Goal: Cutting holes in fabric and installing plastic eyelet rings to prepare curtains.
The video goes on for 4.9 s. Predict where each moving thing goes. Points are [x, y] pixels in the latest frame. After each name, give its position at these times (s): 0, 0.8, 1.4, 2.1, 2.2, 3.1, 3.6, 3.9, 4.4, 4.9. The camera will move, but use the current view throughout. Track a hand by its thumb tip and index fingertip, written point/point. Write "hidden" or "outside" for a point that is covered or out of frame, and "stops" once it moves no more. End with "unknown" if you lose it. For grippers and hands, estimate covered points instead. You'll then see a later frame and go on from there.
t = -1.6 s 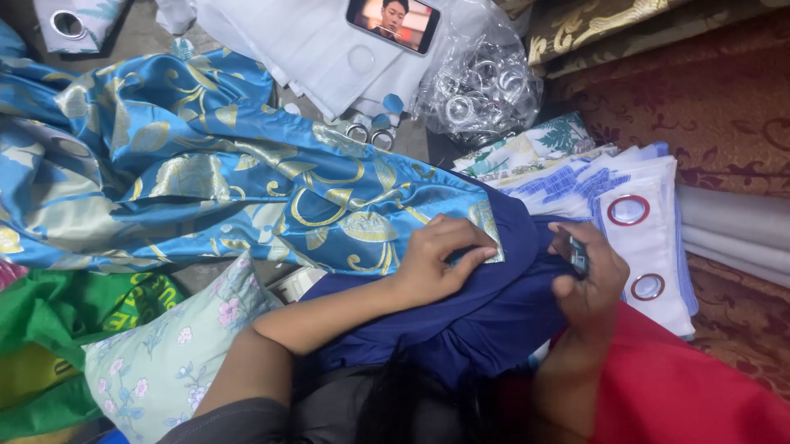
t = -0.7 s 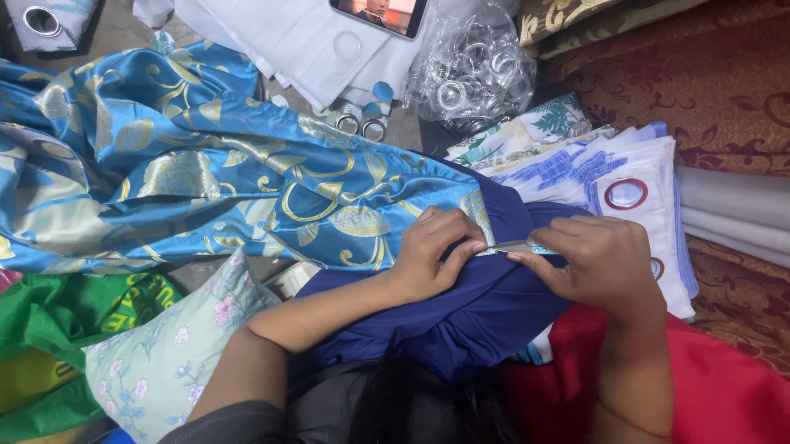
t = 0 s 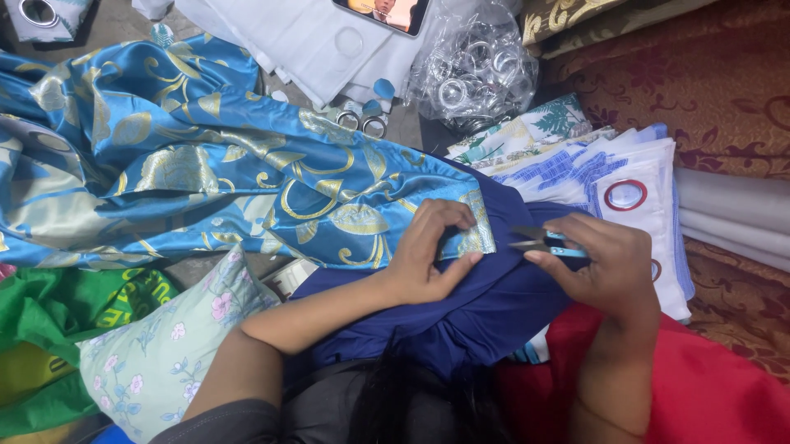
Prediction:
blue satin curtain with gold leaf pattern: [197, 164] [180, 173] [173, 175] [171, 173] [170, 174] [168, 175] [172, 175] [177, 177] [129, 182] [138, 169]
thread snips with light blue handles: [547, 242] [501, 221] [486, 215] [487, 247] [495, 226] [479, 226] [513, 255] [607, 246] [410, 234] [349, 237]
left hand: [479, 252]/[469, 229] [402, 192]/[418, 163] [415, 229]/[442, 230] [417, 216]/[440, 230] [421, 216]/[448, 233] [424, 230]/[444, 250] [421, 282]/[427, 241] [293, 225]/[302, 182] [173, 184]/[121, 157] [293, 188]/[291, 173]
right hand: [528, 251]/[547, 231] [470, 224]/[497, 204] [436, 216]/[442, 201] [439, 261]/[461, 227] [472, 260]/[494, 207] [463, 241]/[484, 210] [473, 253]/[474, 241] [561, 249]/[562, 228] [367, 230]/[383, 242] [348, 218]/[347, 227]

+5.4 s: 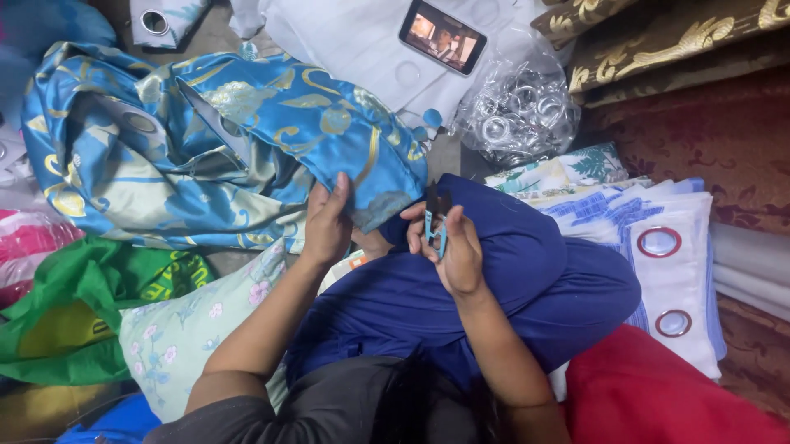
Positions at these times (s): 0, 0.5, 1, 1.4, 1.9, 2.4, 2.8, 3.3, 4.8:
blue satin curtain with gold leaf pattern: [216, 148] [224, 139] [228, 137] [234, 139] [235, 141] [240, 142] [235, 141] [231, 141] [223, 142]
thread snips with light blue handles: [434, 222] [414, 223] [413, 221] [412, 223] [405, 220] [405, 228] [403, 231] [401, 239] [377, 241]
left hand: [333, 171]/[351, 156] [395, 186]/[379, 188] [384, 194]/[377, 185] [389, 200]/[383, 192] [381, 201]/[374, 197] [385, 209]/[381, 197] [381, 220]/[381, 204] [375, 233]/[375, 214] [341, 228]/[336, 225]
right hand: [457, 203]/[404, 209] [413, 211]/[394, 211] [414, 210]/[394, 215] [413, 206]/[399, 232] [411, 203]/[394, 234] [403, 208]/[397, 239] [396, 217]/[392, 243] [388, 220]/[389, 245] [363, 247]/[388, 231]

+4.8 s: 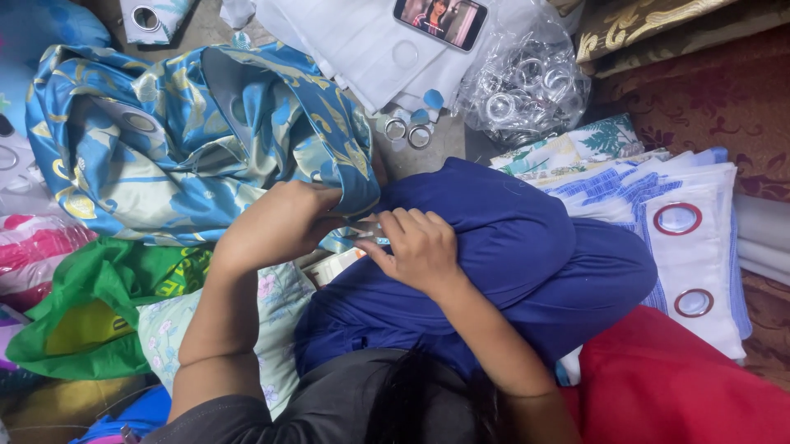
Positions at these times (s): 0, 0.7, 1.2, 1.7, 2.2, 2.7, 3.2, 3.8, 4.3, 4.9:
thread snips with light blue handles: [373, 234] [372, 234] [374, 231] [375, 233] [383, 231] [386, 229] [389, 226] [396, 221] [400, 219] [404, 214]
left hand: [335, 223]/[330, 220] [344, 209]/[330, 217] [345, 204]/[327, 217] [336, 203]/[333, 218] [340, 208]/[345, 214] [342, 202]/[348, 205] [340, 204]/[345, 198] [350, 199]/[352, 194] [354, 194]/[358, 177] [368, 202]/[358, 169]
right hand: [358, 241]/[383, 224] [357, 243]/[385, 225] [361, 238]/[389, 234] [359, 239]/[387, 230] [367, 234]/[392, 228] [368, 230]/[394, 224] [370, 228]/[394, 225] [375, 221]/[402, 216] [378, 219]/[404, 217] [384, 211]/[408, 213]

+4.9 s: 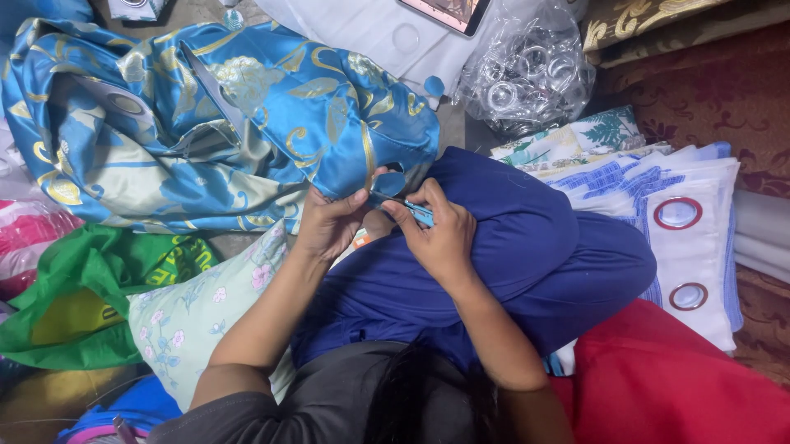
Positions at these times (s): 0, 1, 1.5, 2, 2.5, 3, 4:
blue satin curtain with gold leaf pattern: [216, 130] [214, 131] [216, 132] [216, 131] [216, 131] [222, 124] [234, 103]
thread snips with light blue handles: [407, 207] [412, 206] [411, 208] [414, 206] [400, 225] [397, 227] [404, 234]
left hand: [370, 194]/[359, 160] [376, 194]/[358, 163] [381, 196]/[366, 167] [380, 191]/[370, 163] [351, 154]/[354, 146] [352, 170]/[368, 140] [486, 122]/[492, 112]
right hand: [387, 204]/[411, 206] [393, 200]/[414, 203] [389, 202]/[413, 203] [391, 194]/[417, 202] [376, 233]/[397, 214] [392, 210]/[406, 212] [386, 206]/[380, 214]

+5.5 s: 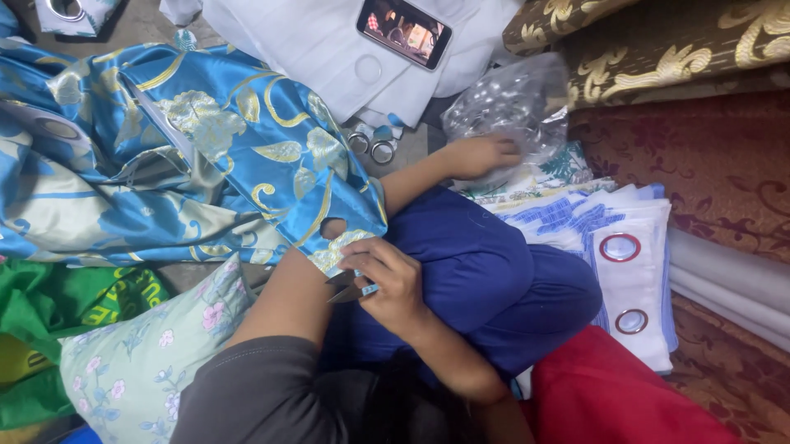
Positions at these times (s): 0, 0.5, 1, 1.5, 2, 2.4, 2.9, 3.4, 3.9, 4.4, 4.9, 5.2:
blue satin curtain with gold leaf pattern: [185, 160] [194, 170] [154, 183] [144, 186] [126, 193] [131, 189] [146, 183] [146, 184] [151, 183] [154, 184] [157, 181] [150, 192]
thread snips with light blue handles: [354, 286] [387, 281] [387, 292] [412, 280] [363, 300] [359, 289] [417, 247] [399, 264] [400, 251] [407, 254] [406, 248] [432, 282]
silver eyelet ring: hidden hidden [336, 254] [355, 242] [337, 247] [336, 243] [363, 246] [356, 243] [358, 258] [360, 263] [359, 276] [360, 264]
clear plastic bag of eyelet rings: [509, 111] [485, 110] stops
left hand: [507, 163]/[520, 164] [435, 194]/[439, 185] [319, 253]/[350, 261] [327, 244]/[321, 214] [349, 272]/[260, 196] [324, 252]/[254, 193] [342, 255]/[246, 194] [346, 239]/[340, 230] [349, 248]/[344, 239] [350, 252]/[343, 253] [344, 277]/[348, 282] [342, 273]/[334, 265]
right hand: [352, 265]/[340, 267] [367, 256]/[358, 266] [356, 268]/[356, 258] [366, 257]/[376, 257] [362, 268]/[336, 263] [342, 269]/[336, 259] [369, 250]/[387, 238] [349, 260]/[375, 245] [351, 263]/[375, 254] [371, 250]/[389, 265] [371, 254]/[383, 263] [378, 300]/[406, 244]

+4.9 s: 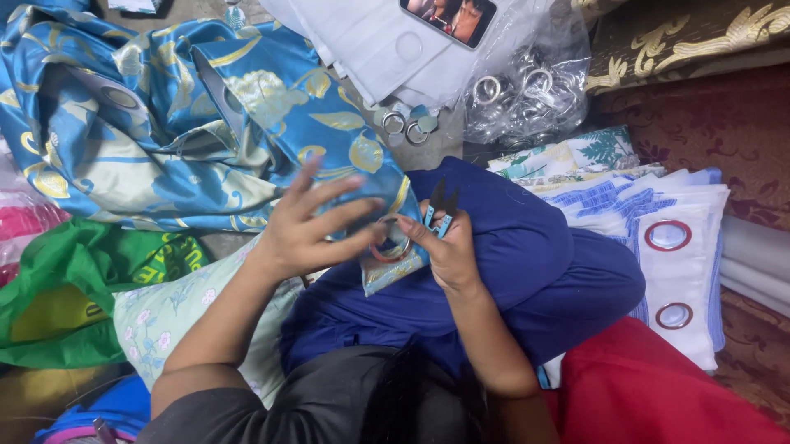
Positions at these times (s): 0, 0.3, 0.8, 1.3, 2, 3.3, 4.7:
blue satin curtain with gold leaf pattern: [207, 132] [206, 129] [206, 131] [197, 136] [197, 132] [193, 138] [183, 136]
thread snips with light blue handles: [438, 212] [466, 239] [439, 248] [451, 228] [409, 221] [386, 230] [371, 234]
silver eyelet ring: [390, 238] [395, 216] [387, 247] [385, 227] [369, 220] [347, 232] [339, 238]
left hand: [380, 227]/[384, 232] [378, 223]/[370, 216] [385, 251]/[374, 244] [377, 208]/[381, 218] [362, 185]/[356, 222] [368, 188]/[339, 223] [377, 204]/[340, 222]
right hand: [403, 217]/[415, 227] [411, 252]/[441, 201] [397, 221]/[401, 226] [432, 248]/[447, 189] [395, 220]/[417, 218] [371, 238]/[398, 229] [366, 243]/[387, 232]

